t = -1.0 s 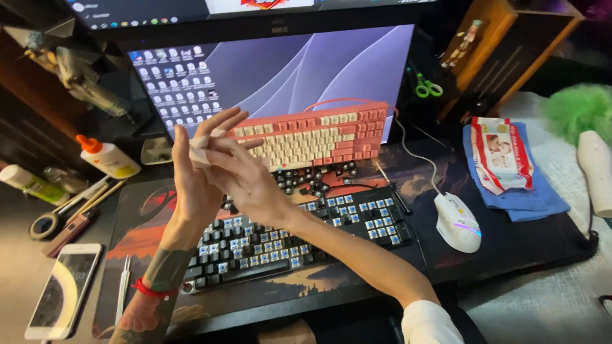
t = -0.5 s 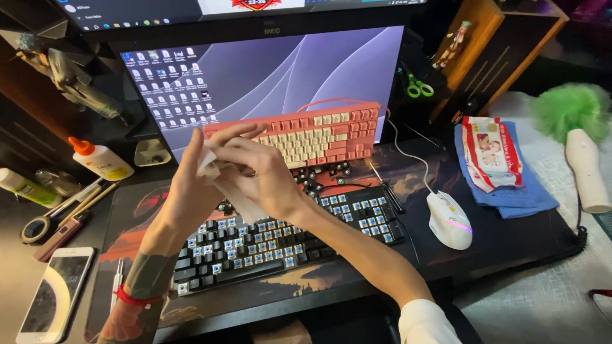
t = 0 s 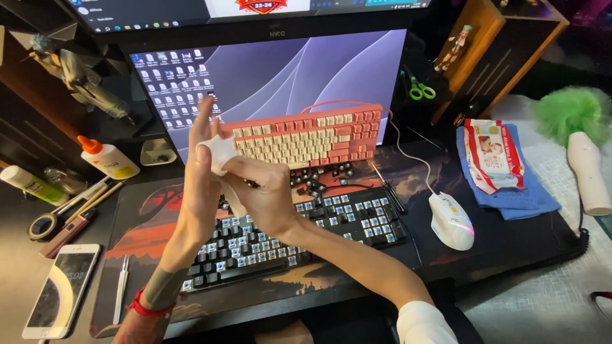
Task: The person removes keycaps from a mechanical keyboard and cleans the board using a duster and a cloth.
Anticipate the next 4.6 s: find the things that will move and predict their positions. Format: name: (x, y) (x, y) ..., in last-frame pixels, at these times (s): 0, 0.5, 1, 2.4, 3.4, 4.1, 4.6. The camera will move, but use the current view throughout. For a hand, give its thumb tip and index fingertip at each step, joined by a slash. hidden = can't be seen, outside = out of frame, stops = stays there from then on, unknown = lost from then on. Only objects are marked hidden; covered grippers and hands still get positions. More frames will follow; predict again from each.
white wet wipe: (222, 164) (235, 128) (234, 147) (235, 128) (253, 187) (205, 138) (256, 172)
left hand: (201, 145)/(210, 96) (213, 135)/(171, 97) (209, 137)/(225, 126) (242, 154)/(238, 116) (244, 150)/(279, 158) (180, 125)/(212, 112) (242, 154)/(261, 144)
right hand: (220, 162)/(202, 167) (234, 142)/(225, 108) (251, 116)/(257, 103) (220, 147)/(195, 107) (304, 126)/(232, 103) (305, 123)/(254, 88) (289, 142)/(234, 114)

